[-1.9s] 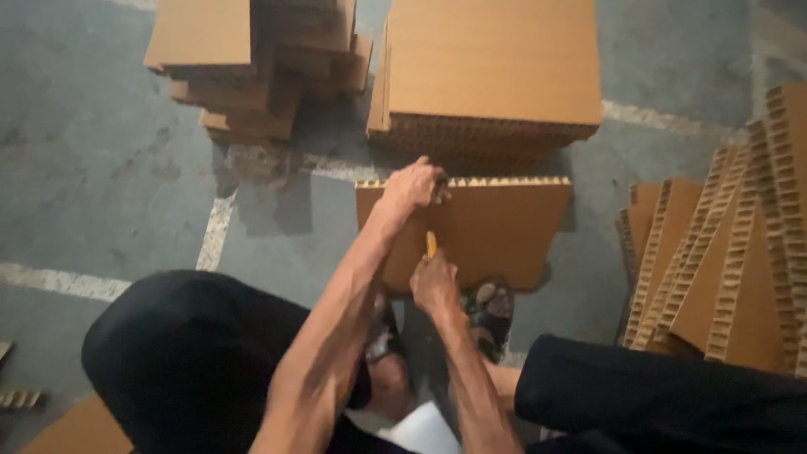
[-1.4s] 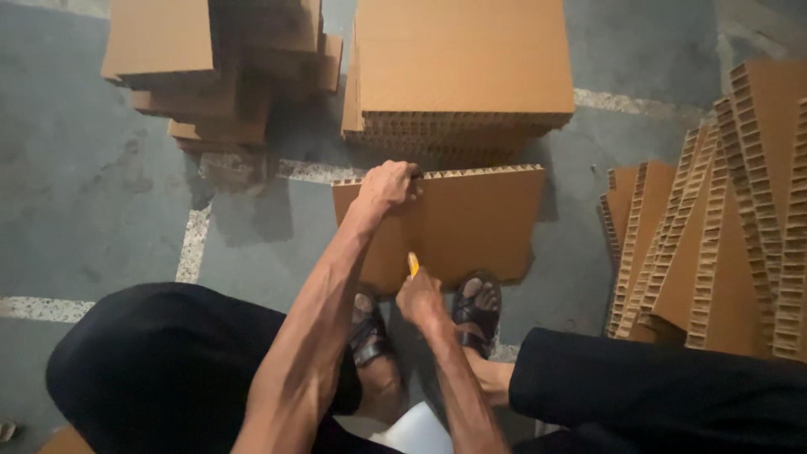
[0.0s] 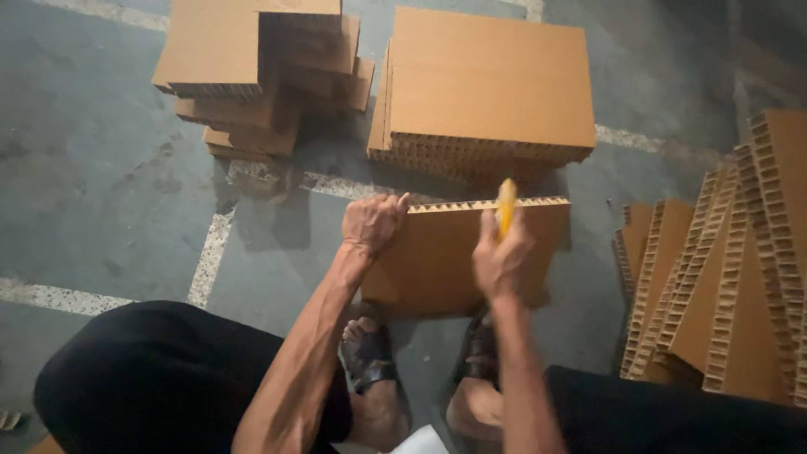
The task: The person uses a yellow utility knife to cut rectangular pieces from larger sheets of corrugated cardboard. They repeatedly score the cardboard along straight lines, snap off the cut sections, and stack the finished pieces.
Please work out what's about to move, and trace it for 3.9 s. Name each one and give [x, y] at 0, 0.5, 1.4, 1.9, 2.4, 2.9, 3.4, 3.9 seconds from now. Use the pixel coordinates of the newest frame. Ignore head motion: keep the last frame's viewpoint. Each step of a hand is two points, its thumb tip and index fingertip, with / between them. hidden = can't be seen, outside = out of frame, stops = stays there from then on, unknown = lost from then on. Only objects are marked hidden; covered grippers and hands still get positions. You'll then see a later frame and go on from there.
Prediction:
yellow utility knife: [506, 209] [440, 256] [438, 228] [434, 267] [418, 282] [419, 294] [538, 257] [470, 244]
honeycomb cardboard sheet: [460, 256] [460, 256] [466, 251] [468, 250] [450, 246] [442, 240] [493, 188] [440, 211]
left hand: [409, 193]/[395, 210] [407, 194]/[394, 212] [407, 192]/[396, 210] [413, 188]/[398, 206] [415, 212]/[413, 195] [422, 211]/[421, 187] [416, 222]/[420, 203] [386, 160]/[384, 177]
right hand: [488, 212]/[505, 196] [430, 262]/[439, 243] [429, 242]/[440, 246] [422, 289]/[429, 291] [411, 314]/[415, 313] [418, 307]/[422, 311] [520, 242]/[534, 245] [460, 246]/[468, 243]

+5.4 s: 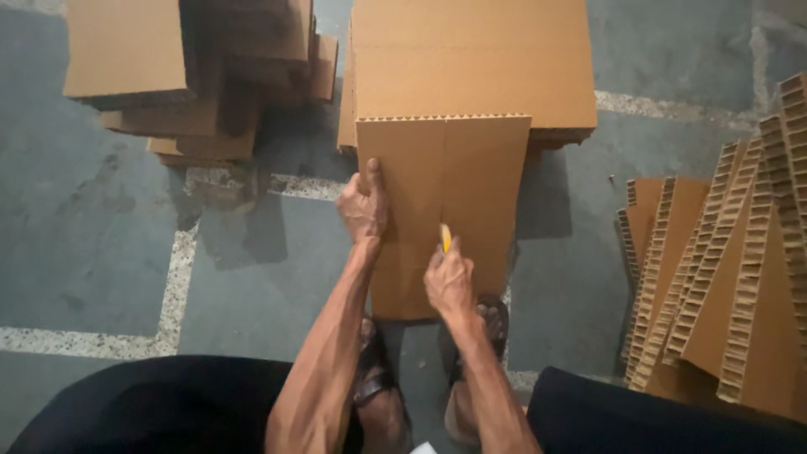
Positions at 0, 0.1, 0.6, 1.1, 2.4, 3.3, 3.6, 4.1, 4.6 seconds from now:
yellow utility knife: [446, 240] [445, 250] [441, 282] [464, 254] [435, 280] [557, 296] [632, 314] [750, 357] [605, 316]
honeycomb cardboard sheet: [441, 214] [439, 212] [438, 209] [435, 212] [369, 123] [455, 247] [506, 257] [561, 250] [498, 168]
L-shaped cardboard piece: hidden hidden hidden hidden [444, 252] [395, 285] [431, 213] [425, 211] [437, 231]
left hand: [375, 160]/[375, 185] [373, 159]/[375, 182] [370, 157]/[373, 179] [371, 160]/[371, 177] [306, 150]/[314, 166] [418, 194]/[407, 188] [407, 241]/[392, 245] [410, 237]/[396, 240] [413, 224]/[423, 215]
right hand: [439, 249]/[447, 244] [440, 262]/[446, 257] [432, 298]/[438, 296] [454, 269]/[459, 272] [429, 288]/[439, 289] [524, 286]/[539, 283] [594, 295]/[607, 292] [696, 318]/[704, 320] [569, 291]/[597, 260]

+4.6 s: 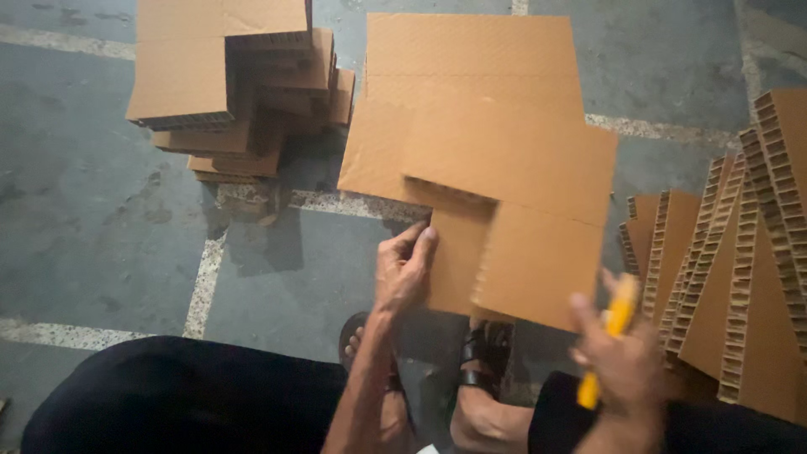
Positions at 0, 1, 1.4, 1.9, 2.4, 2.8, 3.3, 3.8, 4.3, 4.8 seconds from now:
yellow utility knife: [613, 328] [543, 298] [498, 286] [487, 303] [473, 304] [486, 304] [459, 274] [442, 272] [440, 274] [435, 256]
honeycomb cardboard sheet: [511, 183] [392, 176] [137, 64] stops
honeycomb cardboard sheet: [472, 63] [472, 63] [472, 63] [472, 63] [482, 104] [491, 137] [460, 284] stops
left hand: [429, 232]/[439, 225] [396, 213]/[403, 209] [233, 48]/[257, 63] [443, 83]/outside unknown
right hand: [577, 302]/[606, 274] [523, 269]/[530, 250] [475, 282]/[489, 268] [467, 301]/[482, 290] [458, 304]/[467, 288] [462, 292]/[460, 290] [449, 282]/[454, 265] [434, 276]/[442, 255] [432, 278]/[441, 258] [428, 265]/[436, 262]

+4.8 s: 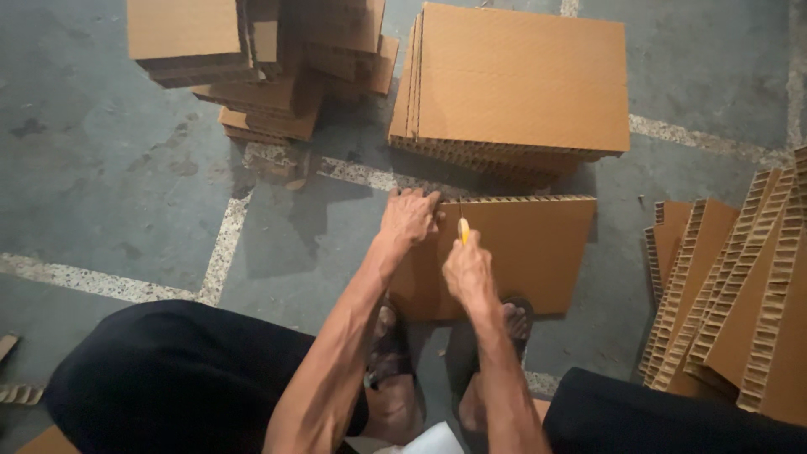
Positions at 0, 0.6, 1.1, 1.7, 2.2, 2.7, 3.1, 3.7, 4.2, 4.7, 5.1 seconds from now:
yellow utility knife: [464, 232] [458, 249] [457, 289] [592, 293] [593, 191] [504, 224] [450, 248] [444, 219] [444, 245] [449, 276] [457, 295]
honeycomb cardboard sheet: [489, 257] [488, 257] [487, 259] [495, 229] [488, 199] [476, 248] [475, 250] [475, 247] [477, 247] stops
left hand: [440, 218]/[432, 202] [438, 217]/[432, 204] [433, 217]/[431, 205] [425, 200]/[427, 186] [382, 175]/[313, 148] [429, 193]/[413, 200] [425, 194]/[410, 204] [422, 193]/[411, 203] [424, 195]/[412, 204] [458, 213]/[441, 197] [460, 210]/[448, 190]
right hand: [456, 241]/[465, 239] [452, 256]/[462, 257] [452, 298]/[462, 297] [565, 278]/[573, 283] [577, 223]/[576, 200] [491, 227]/[497, 221] [442, 251]/[448, 239] [438, 229]/[446, 231] [436, 256]/[447, 255] [440, 296]/[450, 291] [458, 310]/[465, 307]

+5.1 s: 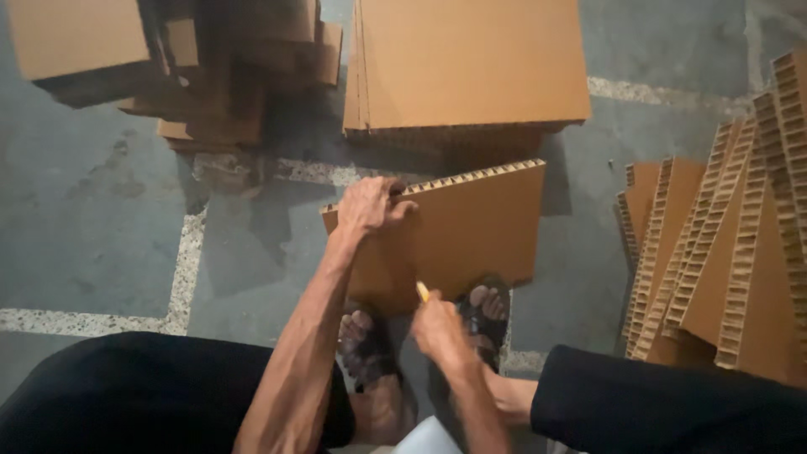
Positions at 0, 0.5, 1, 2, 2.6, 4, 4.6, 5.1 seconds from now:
yellow utility knife: [424, 293] [533, 245] [444, 251] [429, 241] [431, 246] [431, 241] [427, 238] [424, 276]
honeycomb cardboard sheet: [441, 240] [473, 168] [426, 210] [429, 211] [427, 212] [430, 210] [425, 211] [421, 211]
left hand: [416, 207]/[402, 188] [391, 199]/[390, 185] [361, 160]/[360, 176] [356, 161]/[362, 187] [354, 160]/[357, 183] [357, 164]/[361, 192] [354, 165]/[360, 189] [348, 166]/[354, 191]
right hand: [425, 308]/[433, 303] [506, 234]/[514, 232] [441, 251]/[449, 247] [422, 238]/[432, 234] [420, 255]/[435, 244] [424, 241]/[429, 240] [418, 255]/[425, 254] [420, 286]/[425, 292]

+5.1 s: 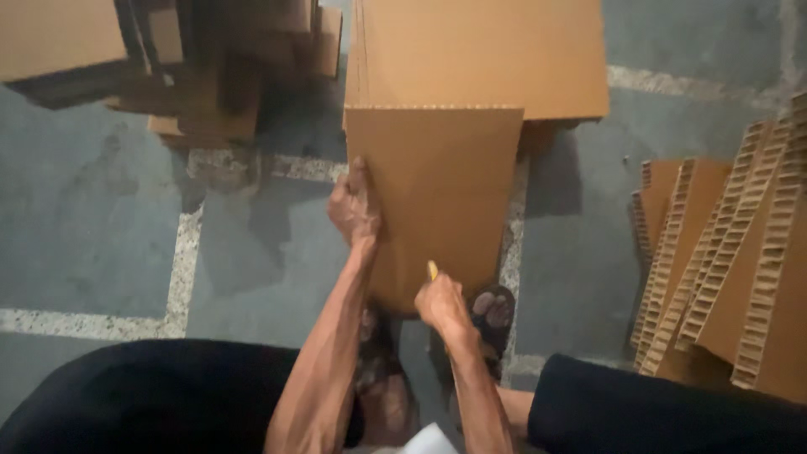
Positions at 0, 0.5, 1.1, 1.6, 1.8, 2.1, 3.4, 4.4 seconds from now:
yellow utility knife: [432, 271] [491, 291] [515, 245] [523, 261] [528, 270] [434, 287] [459, 239] [476, 335]
honeycomb cardboard sheet: [432, 208] [430, 205] [390, 153] [317, 138] [355, 148] [346, 135] hidden hidden
L-shaped cardboard piece: hidden hidden [468, 241] [505, 197] [514, 138] [433, 150] [384, 140] [471, 178]
left hand: [359, 161]/[363, 186] [393, 186]/[368, 172] [360, 213]/[325, 198] [323, 214]/[315, 200] [353, 217]/[347, 197] [388, 214]/[373, 198] [365, 215]/[359, 218] [424, 231]/[427, 227]
right hand: [428, 281]/[433, 288] [477, 283]/[482, 290] [472, 225]/[480, 226] [553, 207]/[554, 215] [564, 220]/[557, 229] [447, 243]/[443, 253] [449, 234]/[449, 214] [523, 311]/[504, 304]

